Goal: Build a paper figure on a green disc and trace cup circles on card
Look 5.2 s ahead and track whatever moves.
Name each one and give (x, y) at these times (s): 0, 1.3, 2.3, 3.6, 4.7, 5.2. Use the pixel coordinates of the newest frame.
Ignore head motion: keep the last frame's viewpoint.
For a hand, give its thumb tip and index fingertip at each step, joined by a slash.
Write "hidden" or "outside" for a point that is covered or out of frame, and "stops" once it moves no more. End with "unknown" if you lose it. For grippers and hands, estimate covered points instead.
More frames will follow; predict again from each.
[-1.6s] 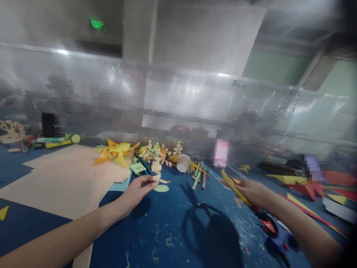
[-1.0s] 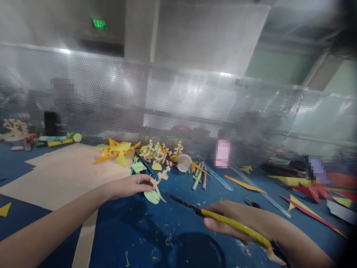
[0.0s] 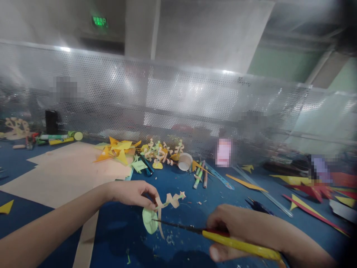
beige paper figure on a green disc: (157, 212) (155, 171) (146, 164) hidden hidden (131, 155)
yellow-handled scissors: hidden (221, 190) (219, 199) stops
small light green paper piece: (138, 165) (138, 165) (138, 165) (138, 165) (145, 156) (164, 193)
left hand: (158, 211)/(160, 213) (154, 174)/(151, 176) (145, 165)/(145, 165) unknown

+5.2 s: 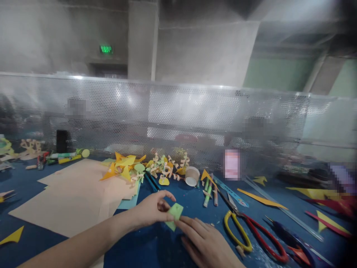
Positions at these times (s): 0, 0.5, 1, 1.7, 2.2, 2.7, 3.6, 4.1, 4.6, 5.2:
beige paper figure on a green disc: (138, 173) (138, 173) (138, 173) hidden hidden hidden (146, 175) hidden hidden (144, 175)
small light green paper piece: (175, 215) hidden hidden (175, 192) stops
left hand: (173, 218)/(175, 204) (184, 186)/(189, 182) (188, 174)/(194, 163) unknown
right hand: (187, 236)/(174, 223) (190, 235)/(178, 229) (189, 235)/(178, 229) (187, 235)/(177, 230) stops

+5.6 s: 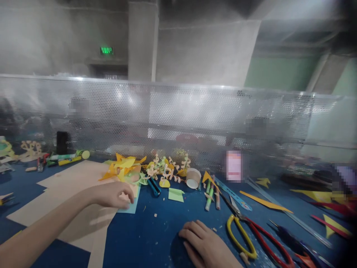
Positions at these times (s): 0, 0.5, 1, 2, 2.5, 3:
long beige paper strip: (99, 242) (99, 242) (110, 247) (154, 225) (146, 236) (145, 230)
beige card sheet: (64, 216) (64, 216) (64, 216) (64, 216) (72, 218) (75, 208)
left hand: (128, 203)/(130, 205) (108, 234)/(120, 223) (114, 226)/(116, 221) (134, 213)/(131, 214) (90, 198)/(103, 191) (97, 180)/(97, 183)
right hand: (189, 241)/(178, 238) (188, 244)/(177, 240) (189, 242)/(178, 240) (195, 239)/(184, 231) (193, 240)/(178, 232) (192, 238)/(179, 231)

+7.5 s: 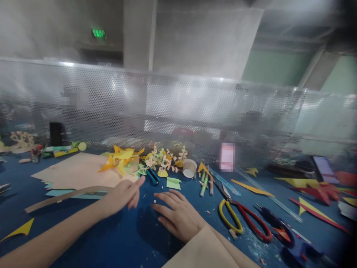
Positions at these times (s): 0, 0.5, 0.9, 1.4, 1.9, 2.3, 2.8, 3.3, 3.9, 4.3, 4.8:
beige card sheet: (202, 253) (209, 254) (160, 216) (165, 215) (161, 218) (169, 199) (171, 204) (172, 207) (172, 213) stops
left hand: (145, 180)/(136, 210) (187, 260)/(187, 256) (146, 181)/(149, 178) (145, 187)/(150, 184) (150, 194)/(154, 187) (152, 199)/(157, 193) (157, 214)/(162, 199) (157, 212)/(162, 199) (158, 215)/(164, 203) (157, 212)/(162, 201) (157, 210)/(161, 202)
right hand: (160, 217)/(151, 208) (166, 199)/(168, 199) (177, 206)/(181, 178) (183, 213)/(177, 209) (174, 244)/(168, 239) (183, 205)/(181, 197) (186, 202)/(190, 199) (191, 198)/(194, 207) (196, 195)/(195, 197) (197, 196)/(196, 202) (198, 196)/(199, 203)

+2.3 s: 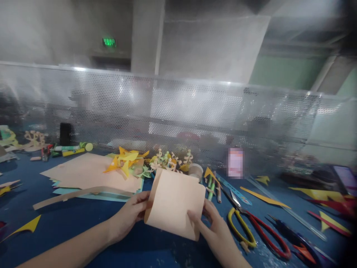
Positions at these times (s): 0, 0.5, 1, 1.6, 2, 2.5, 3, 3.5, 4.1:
beige card sheet: (175, 203) (178, 209) (179, 212) (180, 219) (179, 219) (180, 218) (187, 212) stops
left hand: (158, 202)/(163, 196) (164, 218)/(168, 202) (164, 216)/(169, 202) (165, 218)/(170, 207) (164, 216)/(169, 205) (163, 214)/(167, 205) (167, 223)/(171, 220) (167, 221)/(170, 226) (166, 218)/(167, 224)
right hand: (191, 210)/(188, 202) (194, 207)/(198, 204) (199, 203)/(202, 213) (205, 200)/(203, 203) (206, 201)/(205, 208) (207, 201)/(208, 209) (211, 195)/(212, 202) (212, 194)/(212, 198) (213, 194)/(213, 198)

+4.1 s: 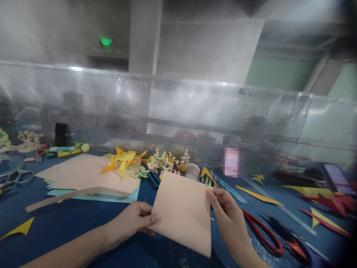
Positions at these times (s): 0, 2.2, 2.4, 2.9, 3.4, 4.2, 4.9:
beige card sheet: (182, 212) (179, 187) (174, 183) (164, 178) (170, 193) (181, 198) (162, 212)
left hand: (162, 217)/(163, 224) (174, 218)/(179, 222) (168, 209)/(173, 211) (160, 203)/(164, 204) (176, 227)/(178, 228) (141, 182)/(161, 201) (165, 212)/(169, 213)
right hand: (208, 193)/(208, 197) (185, 239)/(183, 219) (197, 199)/(186, 194) (206, 187)/(193, 190) (183, 209)/(176, 229) (192, 200)/(194, 218) (171, 242)/(172, 213)

